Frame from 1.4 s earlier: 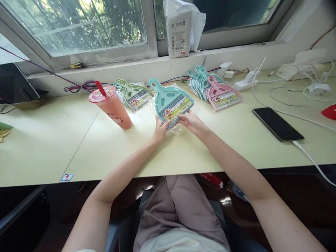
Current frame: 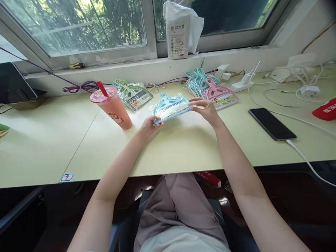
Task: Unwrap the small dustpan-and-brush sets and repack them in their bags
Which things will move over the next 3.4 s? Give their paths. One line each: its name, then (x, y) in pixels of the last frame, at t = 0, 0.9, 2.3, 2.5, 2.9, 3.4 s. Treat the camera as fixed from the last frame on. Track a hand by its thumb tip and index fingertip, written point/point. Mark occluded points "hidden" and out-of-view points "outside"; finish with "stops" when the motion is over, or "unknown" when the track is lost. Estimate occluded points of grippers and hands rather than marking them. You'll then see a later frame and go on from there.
left hand: (160, 119)/(161, 115) (167, 122)/(167, 116) (160, 108)/(157, 109) (159, 108)/(158, 109) (159, 107)/(158, 109) (165, 113)/(156, 113)
right hand: (189, 108)/(188, 105) (186, 109)/(183, 108) (174, 112)/(181, 109) (179, 105)/(181, 110) (182, 103)/(181, 110) (173, 111)/(181, 110)

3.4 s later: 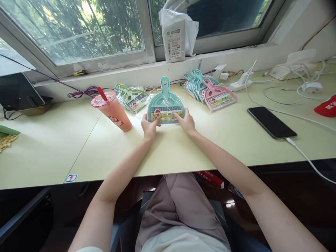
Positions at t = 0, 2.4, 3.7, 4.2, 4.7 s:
bagged teal dustpan-and-brush set: (165, 108) (172, 114) stops
left hand: (163, 115)/(155, 115) (153, 234)/(168, 227) unknown

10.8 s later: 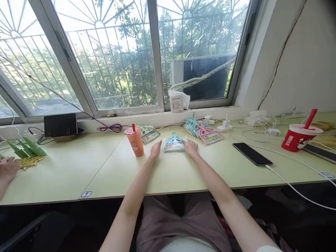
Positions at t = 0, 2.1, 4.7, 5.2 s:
bagged teal dustpan-and-brush set: (174, 144) (176, 137) hidden (154, 134)
pink dustpan: (211, 136) (211, 136) (201, 125) (178, 140)
pink brush with white bristles: (211, 135) (211, 135) (201, 125) (177, 140)
clear plastic bag: (212, 137) (212, 137) (202, 126) (179, 140)
colorful paper label card: (213, 139) (213, 139) hidden (182, 142)
left hand: (163, 142)/(160, 141) (171, 141)/(166, 137) unknown
right hand: (183, 139)/(188, 138) (177, 143)/(183, 137) (201, 132)/(202, 127) (173, 149)/(171, 143)

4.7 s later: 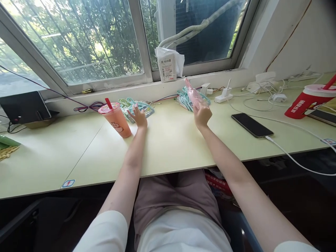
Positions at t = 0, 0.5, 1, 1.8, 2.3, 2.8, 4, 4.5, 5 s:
pink dustpan: (194, 97) (167, 118) (164, 118) (159, 115) (167, 114) (167, 115) (183, 109) (170, 115) (160, 117)
pink brush with white bristles: (194, 97) (167, 118) (163, 118) (159, 116) (166, 116) (166, 117) (183, 109) (169, 116) (160, 118)
clear plastic bag: (195, 99) (167, 119) (161, 121) (159, 117) (164, 116) (162, 117) (144, 114) (139, 115) (139, 115)
colorful paper label card: hidden (170, 121) (163, 126) (162, 119) (169, 119) (170, 121) (185, 114) (175, 121) (189, 121)
right hand: (194, 106)/(195, 100) (162, 129)/(159, 122) (170, 127)/(168, 125) (173, 125)/(170, 123) (177, 114)/(177, 114) (175, 113)/(176, 114) (189, 114)/(192, 110) (178, 116)/(179, 112) (192, 114)/(194, 105)

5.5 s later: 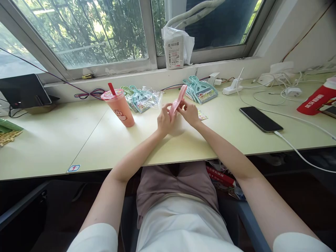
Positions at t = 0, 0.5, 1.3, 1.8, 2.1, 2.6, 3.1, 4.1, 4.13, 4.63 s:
pink dustpan: (178, 101) (167, 111) (167, 122) (168, 123) (170, 122) (183, 127) (183, 126) (181, 129) (181, 129) (172, 110)
pink brush with white bristles: (177, 103) (191, 109) (196, 119) (193, 119) (198, 117) (182, 126) (182, 125) (180, 127) (180, 126) (171, 109)
left hand: (175, 110)/(171, 103) (156, 103)/(159, 101) (154, 106)/(154, 108) (162, 113)/(159, 116) (157, 114)/(158, 118) (172, 118)/(171, 122) (177, 119)/(170, 123) (176, 115)/(173, 120) (176, 114)/(173, 119) (164, 103)/(165, 103)
right hand: (175, 107)/(177, 108) (184, 101)/(188, 104) (195, 106)/(198, 107) (189, 115)/(194, 114) (194, 111)/(199, 109) (178, 119)/(180, 118) (179, 114)/(181, 113) (176, 116)/(178, 113) (176, 116)/(177, 112) (200, 111)/(201, 107)

